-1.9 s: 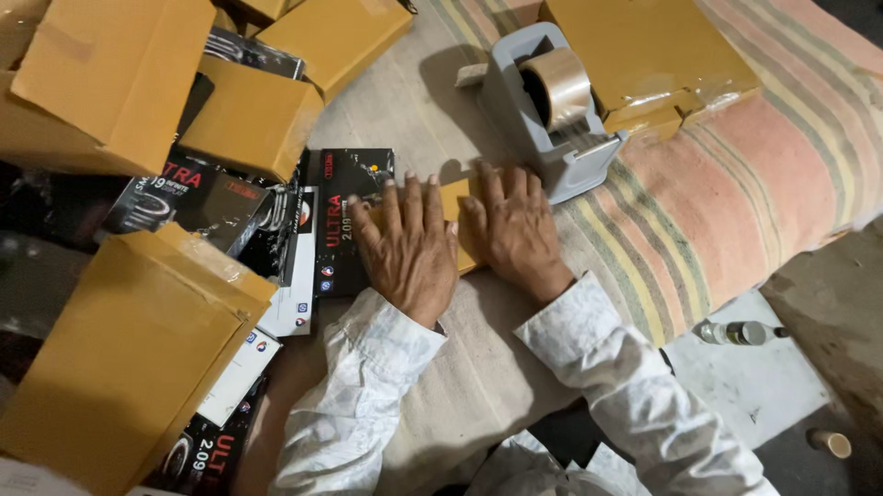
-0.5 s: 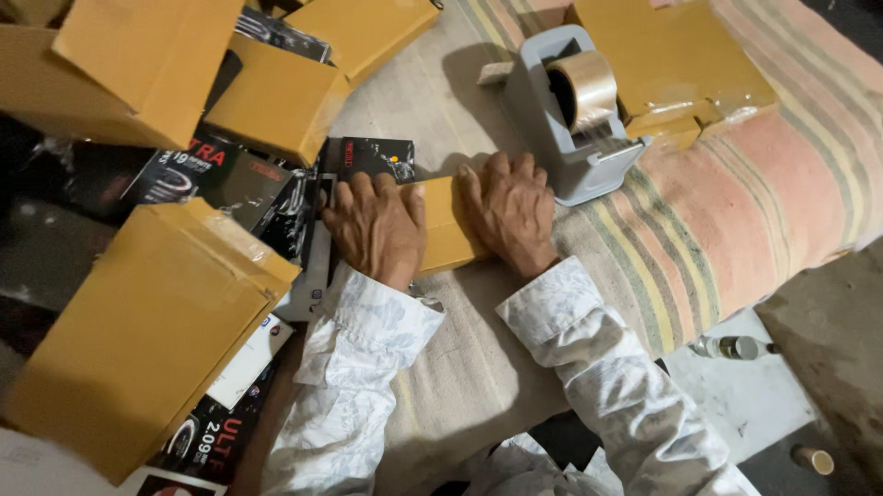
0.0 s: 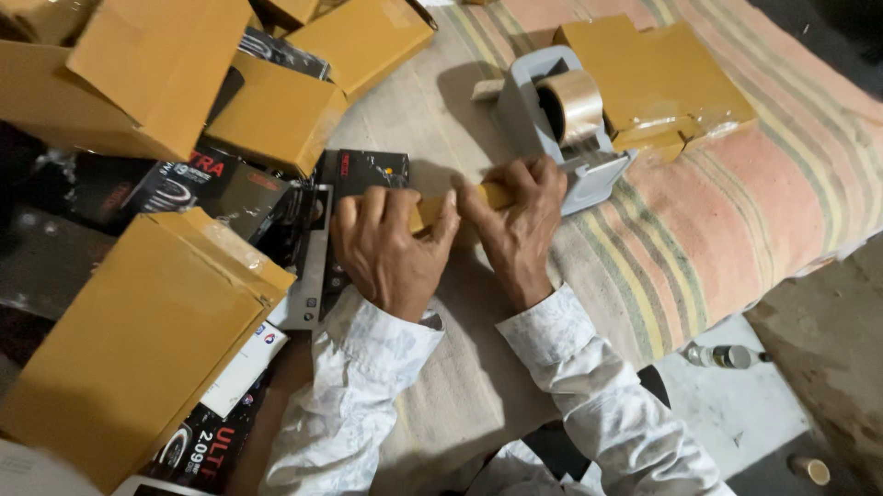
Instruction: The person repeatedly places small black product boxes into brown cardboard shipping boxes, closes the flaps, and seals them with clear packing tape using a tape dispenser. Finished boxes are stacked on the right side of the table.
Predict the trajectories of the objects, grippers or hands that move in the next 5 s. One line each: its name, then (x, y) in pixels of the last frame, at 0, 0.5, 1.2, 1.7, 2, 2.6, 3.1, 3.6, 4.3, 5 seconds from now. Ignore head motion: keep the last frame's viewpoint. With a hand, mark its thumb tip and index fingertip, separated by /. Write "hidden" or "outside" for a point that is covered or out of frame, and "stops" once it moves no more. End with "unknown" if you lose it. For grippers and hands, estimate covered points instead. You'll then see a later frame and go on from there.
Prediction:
brown cardboard shipping box: (444, 211) (438, 196) (451, 225) (460, 221) (452, 221) (446, 221) (457, 242) (761, 29) (694, 60) (694, 60)
brown cardboard shipping box: (127, 351) (127, 351) (127, 351) (127, 351) (127, 351) (127, 351) (127, 351) (127, 351) (127, 351) (85, 370)
left hand: (441, 191)/(412, 204) (390, 172)/(375, 172) (422, 200)/(408, 192) (415, 199)/(410, 194) (437, 201)/(405, 188) (432, 204)/(400, 194) (402, 175)/(398, 184) (484, 239)/(480, 233) (492, 233)/(473, 241) (399, 279)/(367, 243)
right hand: (472, 186)/(497, 182) (516, 143)/(514, 154) (474, 169)/(494, 163) (425, 206)/(423, 179) (465, 179)/(485, 157) (466, 195)/(493, 156) (521, 213)/(524, 184) (824, 58)/(843, 61) (625, 143)/(628, 142) (198, 355)/(233, 265)

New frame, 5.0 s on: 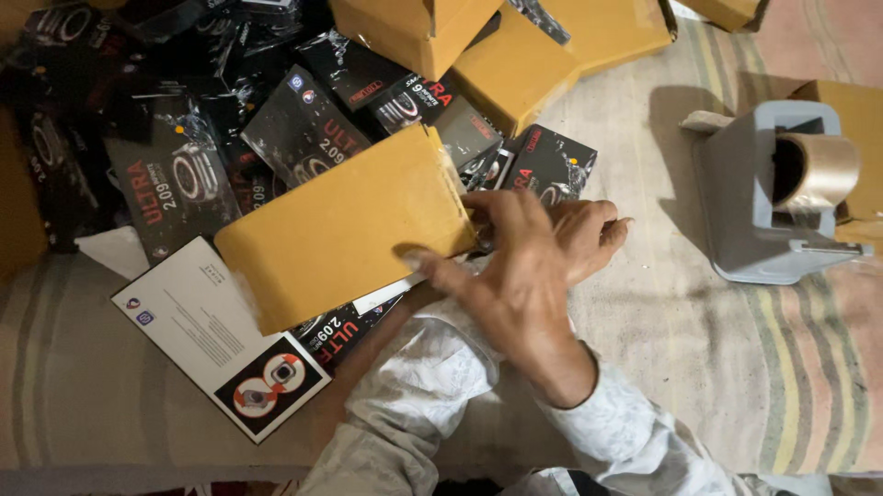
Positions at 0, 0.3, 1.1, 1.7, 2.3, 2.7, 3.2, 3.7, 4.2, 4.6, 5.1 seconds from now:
brown cardboard shipping box: (345, 227) (395, 221) (663, 195) (630, 219) (635, 238) (642, 251) (605, 251) (630, 233) (614, 232) stops
black Ultra smartwatch box: (548, 176) (548, 176) (548, 176) (548, 176) (548, 176) (548, 176) (557, 179) outside outside (734, 296) (668, 264)
left hand: (574, 275)/(569, 230) (686, 222)/(672, 228) (621, 175)/(606, 112) (706, 285)/(702, 237) (694, 276)/(707, 228) (633, 205)/(623, 171) (596, 201)/(574, 177) (677, 222)/(688, 203) (660, 212)/(667, 206) (670, 210)/(663, 220) (693, 274)/(695, 193)
right hand: (418, 257)/(476, 198) (466, 252)/(486, 222) (671, 290)/(656, 295) (711, 274)/(720, 244) (744, 291)/(742, 251) (606, 231)/(615, 200) (569, 221)/(590, 220) outside (749, 321)/(788, 307) (669, 311)/(737, 282) (632, 296)/(692, 259)

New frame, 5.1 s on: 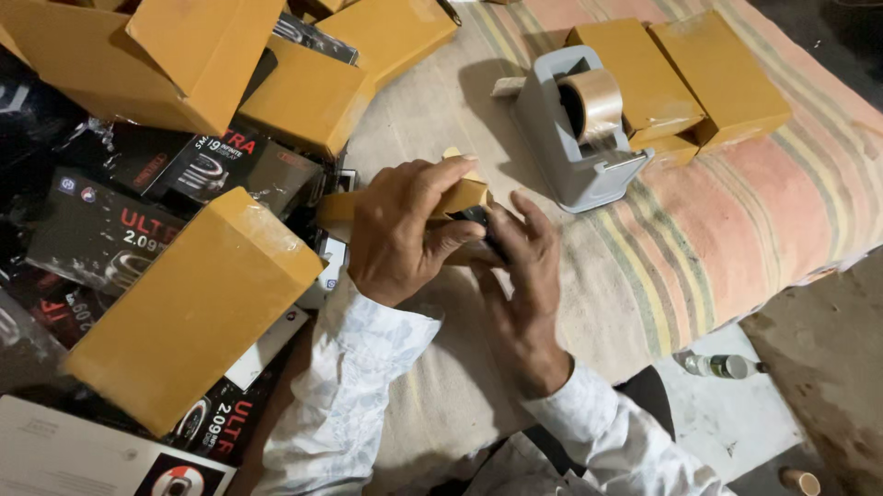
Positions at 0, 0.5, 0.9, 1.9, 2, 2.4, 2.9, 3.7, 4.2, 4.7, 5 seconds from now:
brown cardboard shipping box: (414, 214) (487, 231) (483, 228) (505, 186) (475, 196) (428, 213) (434, 208) (437, 212) (438, 214) (433, 227) (429, 225)
black Ultra smartwatch box: (476, 223) (488, 187) (465, 182) hidden hidden hidden hidden hidden hidden hidden hidden
strip of clear packing tape: hidden hidden hidden hidden hidden hidden hidden (621, 146) (642, 206) (623, 237) (497, 216)
left hand: (483, 228)/(462, 155) (435, 196)/(437, 185) (436, 200)/(431, 167) (542, 243)/(486, 139) (528, 259)/(491, 140) (470, 255)/(502, 178) (508, 230)/(505, 176) (582, 189)/(530, 165) (580, 195)/(526, 175) (529, 229)/(516, 165) (500, 270)/(441, 164)
right hand: (471, 261)/(497, 210) (560, 192)/(559, 182) (560, 181)/(553, 169) (557, 190)/(572, 156) (553, 191)/(565, 162) (523, 215)/(530, 205) (626, 134)/(628, 147) (641, 152)/(644, 172) (638, 181)/(639, 202) (628, 229)/(629, 242) (524, 236)/(533, 235)

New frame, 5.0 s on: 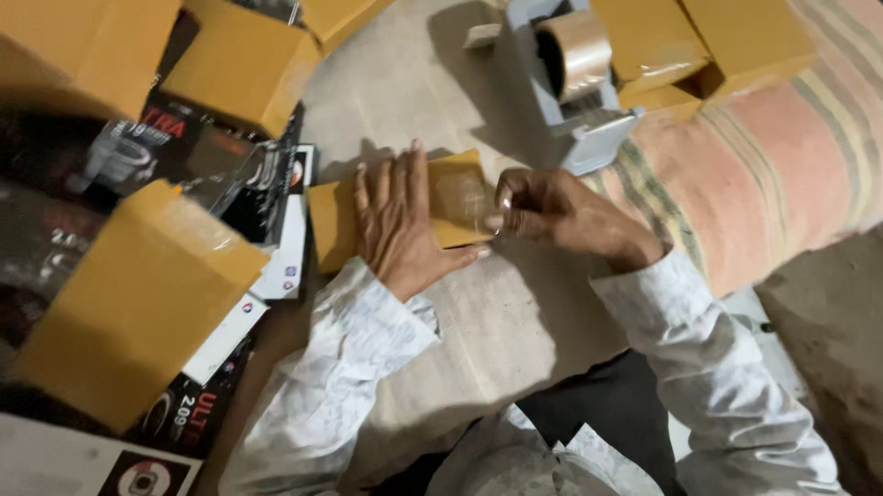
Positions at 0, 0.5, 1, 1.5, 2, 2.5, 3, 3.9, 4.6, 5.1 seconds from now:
brown cardboard shipping box: (400, 211) (401, 213) (398, 198) (452, 213) (464, 193) (465, 206) (460, 215) (512, 200) (407, 162) (410, 161)
strip of clear packing tape: (472, 201) (472, 194) (480, 174) (459, 138) (486, 140) (489, 183) (494, 205) hidden hidden hidden
left hand: (480, 257)/(411, 141) (471, 260)/(416, 144) (461, 245)/(417, 116) (473, 191)/(386, 77) (484, 166)/(449, 123) (488, 184)/(447, 180) (478, 196)/(443, 189) (537, 250)/(480, 136) (330, 86)/(308, 59) (345, 125)/(318, 85)
right hand: (502, 225)/(513, 222) (473, 219)/(506, 183) (520, 205)/(553, 174) (507, 169)/(502, 112) (527, 109)/(525, 103) (518, 144)/(521, 159) (510, 172)/(519, 190) (539, 135)/(507, 125) (459, 77)/(477, 85) (471, 113)/(484, 111)

